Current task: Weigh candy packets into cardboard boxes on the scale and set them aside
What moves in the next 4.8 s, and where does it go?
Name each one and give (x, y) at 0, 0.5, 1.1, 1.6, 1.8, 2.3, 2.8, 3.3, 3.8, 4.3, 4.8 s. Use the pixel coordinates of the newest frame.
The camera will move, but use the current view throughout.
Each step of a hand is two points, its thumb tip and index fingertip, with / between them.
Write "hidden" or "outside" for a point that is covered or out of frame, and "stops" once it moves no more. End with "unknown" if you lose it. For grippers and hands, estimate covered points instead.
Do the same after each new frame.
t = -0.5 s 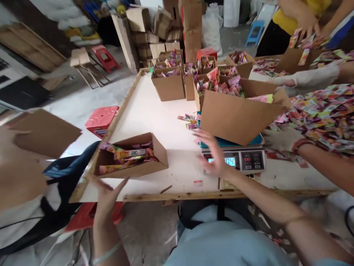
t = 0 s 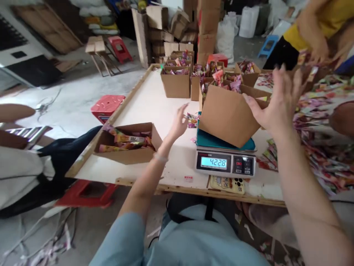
open cardboard box of candy: (232, 115) (237, 117) (233, 120) (233, 120) (233, 120) (231, 123) (231, 123) (232, 121) (232, 121) (232, 120) (228, 119)
bunch of pink and green candy packets: hidden hidden hidden hidden hidden (225, 99) (234, 95) (335, 97) (314, 159) (310, 171) (306, 110)
right hand: (251, 102)/(269, 83) (258, 118)/(271, 121) (288, 124)/(287, 119) (306, 98)/(311, 86) (279, 80)/(289, 59) (219, 108)/(217, 101) (226, 103)/(222, 96) (331, 114)/(335, 104) (308, 159)/(303, 149) (307, 171)/(298, 163) (298, 115)/(296, 110)

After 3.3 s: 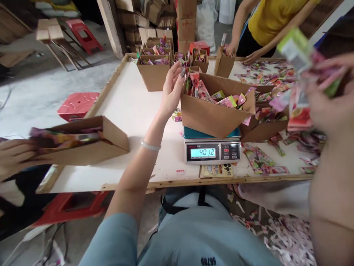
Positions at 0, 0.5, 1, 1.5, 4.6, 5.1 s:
open cardboard box of candy: (216, 109) (216, 110) (216, 109) (212, 108) (102, 143) (102, 143)
open cardboard box of candy: (264, 124) (264, 124) (264, 124) (264, 124) (275, 123) (232, 108)
bunch of pink and green candy packets: (304, 78) (288, 137) (285, 148) (281, 93) hidden hidden
left hand: (185, 74)/(185, 61) (179, 88)/(180, 71) (177, 107)/(181, 81) (185, 116)/(188, 97) unknown
right hand: (301, 94)/(304, 84) (284, 138)/(280, 130) (283, 149)/(276, 143) (275, 99)/(273, 94) (308, 116)/(302, 124) (234, 90)/(241, 98)

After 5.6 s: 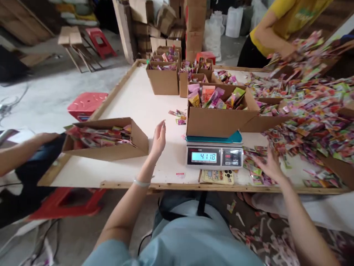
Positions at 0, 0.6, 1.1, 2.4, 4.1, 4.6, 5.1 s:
open cardboard box of candy: (218, 115) (218, 115) (218, 115) (214, 112) (111, 134) (111, 128) (111, 128)
open cardboard box of candy: (270, 117) (270, 117) (270, 117) (270, 117) (270, 117) (271, 107) (272, 100)
small bunch of candy packets: (257, 157) (273, 141) (211, 85) (226, 96) hidden hidden hidden
left hand: (164, 125)/(165, 121) (168, 122)/(166, 112) (162, 123)/(159, 110) (197, 129)/(192, 111) (122, 149)/(115, 142) (215, 107)/(216, 101) (235, 106)/(243, 109)
right hand: (255, 150)/(265, 141) (271, 139)/(272, 136) (214, 86)/(210, 82) (240, 88)/(230, 87) (173, 107)/(177, 94) (283, 90)/(283, 102) (280, 92)/(281, 102)

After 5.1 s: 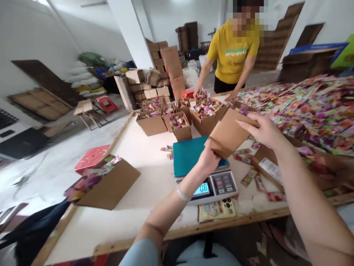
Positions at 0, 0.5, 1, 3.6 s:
open cardboard box of candy: (231, 132) (189, 153) (192, 149) (192, 148)
left hand: (211, 138)/(220, 138) (152, 175)/(159, 162) (159, 164)/(157, 150) (183, 162)/(153, 134)
right hand: (234, 125)/(243, 130) (192, 156)/(200, 150) (245, 161)/(250, 157) (187, 141)/(185, 139)

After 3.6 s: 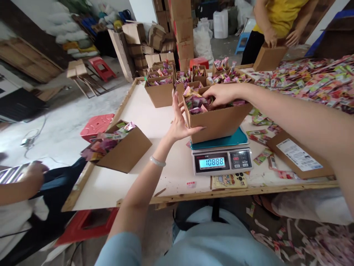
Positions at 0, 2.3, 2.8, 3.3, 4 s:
pink and orange candy packets: hidden (290, 93) (242, 43) (232, 94) (232, 94)
left hand: (203, 132)/(173, 96) (217, 185)/(228, 185) (196, 92)/(196, 84) (166, 165)/(162, 160) (161, 169)/(156, 164)
right hand: (208, 109)/(205, 108) (285, 82)/(291, 92) (239, 62)/(243, 62) (285, 133)/(282, 135) (273, 142)/(270, 138)

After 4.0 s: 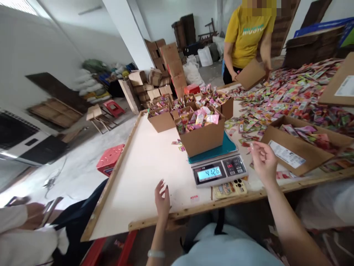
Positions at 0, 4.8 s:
left hand: (167, 186)/(164, 182) (261, 127)/(257, 123)

